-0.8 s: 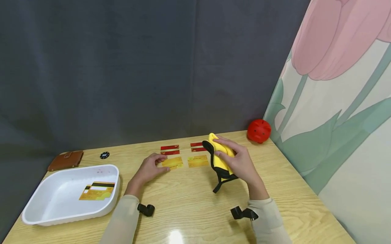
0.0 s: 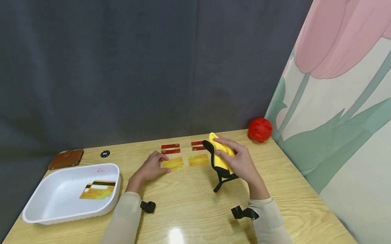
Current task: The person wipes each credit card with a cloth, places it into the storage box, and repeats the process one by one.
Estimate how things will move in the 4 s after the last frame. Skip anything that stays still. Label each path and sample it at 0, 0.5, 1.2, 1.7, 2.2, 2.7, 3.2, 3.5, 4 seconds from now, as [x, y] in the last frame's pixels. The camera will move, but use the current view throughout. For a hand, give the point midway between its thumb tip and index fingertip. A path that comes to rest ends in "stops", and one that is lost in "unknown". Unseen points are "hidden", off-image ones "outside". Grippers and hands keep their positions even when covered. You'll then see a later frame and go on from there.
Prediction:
yellow cloth with black trim: [221, 158] [221, 158] [219, 159] [210, 163] [192, 169] [189, 168] [198, 163] [204, 160] [211, 157]
right hand: [219, 147] [219, 147] [217, 148] [208, 153] [190, 163] [187, 165] [195, 159] [203, 154] [209, 150]

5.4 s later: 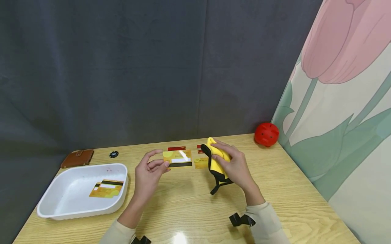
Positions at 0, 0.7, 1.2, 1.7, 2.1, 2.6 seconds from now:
yellow cloth with black trim: [218, 160] [209, 163] [192, 169] [195, 167] [202, 163] [217, 158]
left hand: [170, 158] [175, 162] [179, 164] [179, 164] [178, 163] [168, 157]
right hand: [216, 151] [208, 155] [191, 165] [193, 164] [199, 159] [216, 150]

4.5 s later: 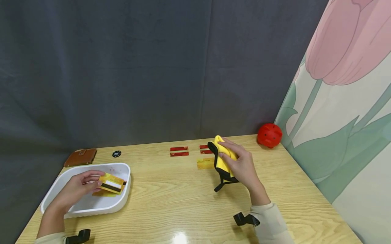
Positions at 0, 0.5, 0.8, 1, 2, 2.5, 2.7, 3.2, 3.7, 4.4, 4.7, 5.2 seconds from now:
yellow cloth with black trim: [224, 159] [224, 159] [224, 159] [224, 159] [224, 159] [229, 156] [233, 156] stops
left hand: [108, 179] [106, 177] [106, 178] [104, 176] [107, 173] [145, 161] [179, 159] [204, 160] stops
right hand: [223, 149] [222, 150] [222, 150] [222, 150] [222, 150] [229, 148] [233, 146] stops

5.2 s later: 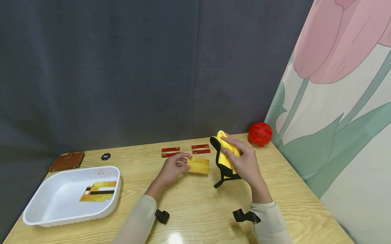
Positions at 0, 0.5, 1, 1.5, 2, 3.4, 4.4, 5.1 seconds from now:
yellow cloth with black trim: [226, 155] [218, 158] [201, 166] [189, 170] [189, 168] [215, 159] [214, 160] [207, 163]
gold credit card: [198, 165] [179, 160] [177, 165] [172, 169] [173, 168] [173, 159] [167, 163] [173, 161]
left hand: [196, 163] [174, 162] [172, 165] [175, 164] [175, 164] [168, 164] [162, 160] [170, 163]
right hand: [226, 145] [217, 149] [199, 159] [186, 168] [188, 165] [213, 150] [212, 151] [205, 155]

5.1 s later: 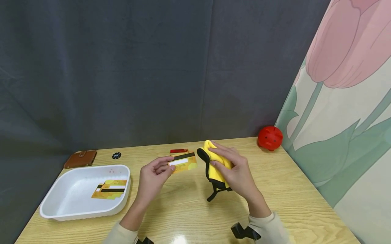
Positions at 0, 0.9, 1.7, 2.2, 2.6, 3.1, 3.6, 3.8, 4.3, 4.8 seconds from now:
yellow cloth with black trim: [216, 165] [198, 171] [213, 164] [228, 159] stops
gold credit card: [183, 162] [180, 167] [181, 162] [138, 157] [104, 170] [109, 184] [111, 188] [111, 188] [110, 187] [114, 189]
left hand: [179, 164] [184, 165] [177, 162] [133, 158] [101, 169] [106, 180] [109, 184] [109, 184] [107, 184] [105, 180]
right hand: [214, 157] [196, 168] [213, 158] [227, 150] [229, 149] stops

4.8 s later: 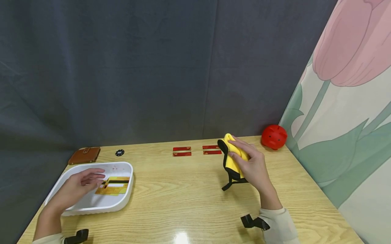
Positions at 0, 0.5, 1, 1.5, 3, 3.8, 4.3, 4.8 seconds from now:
yellow cloth with black trim: [233, 158] [237, 157] [238, 157] [238, 158] [236, 159] [232, 159] [218, 166] [204, 170]
red card with gold stripe: [182, 151] [182, 151] [182, 151] [182, 151] [182, 151] [192, 155] [189, 162] [187, 164]
left hand: [108, 177] [155, 156] [185, 150] [179, 148] [180, 149] [186, 155] [185, 163] [187, 163]
right hand: [234, 148] [237, 147] [238, 148] [237, 148] [234, 149] [230, 150] [216, 158] [202, 165]

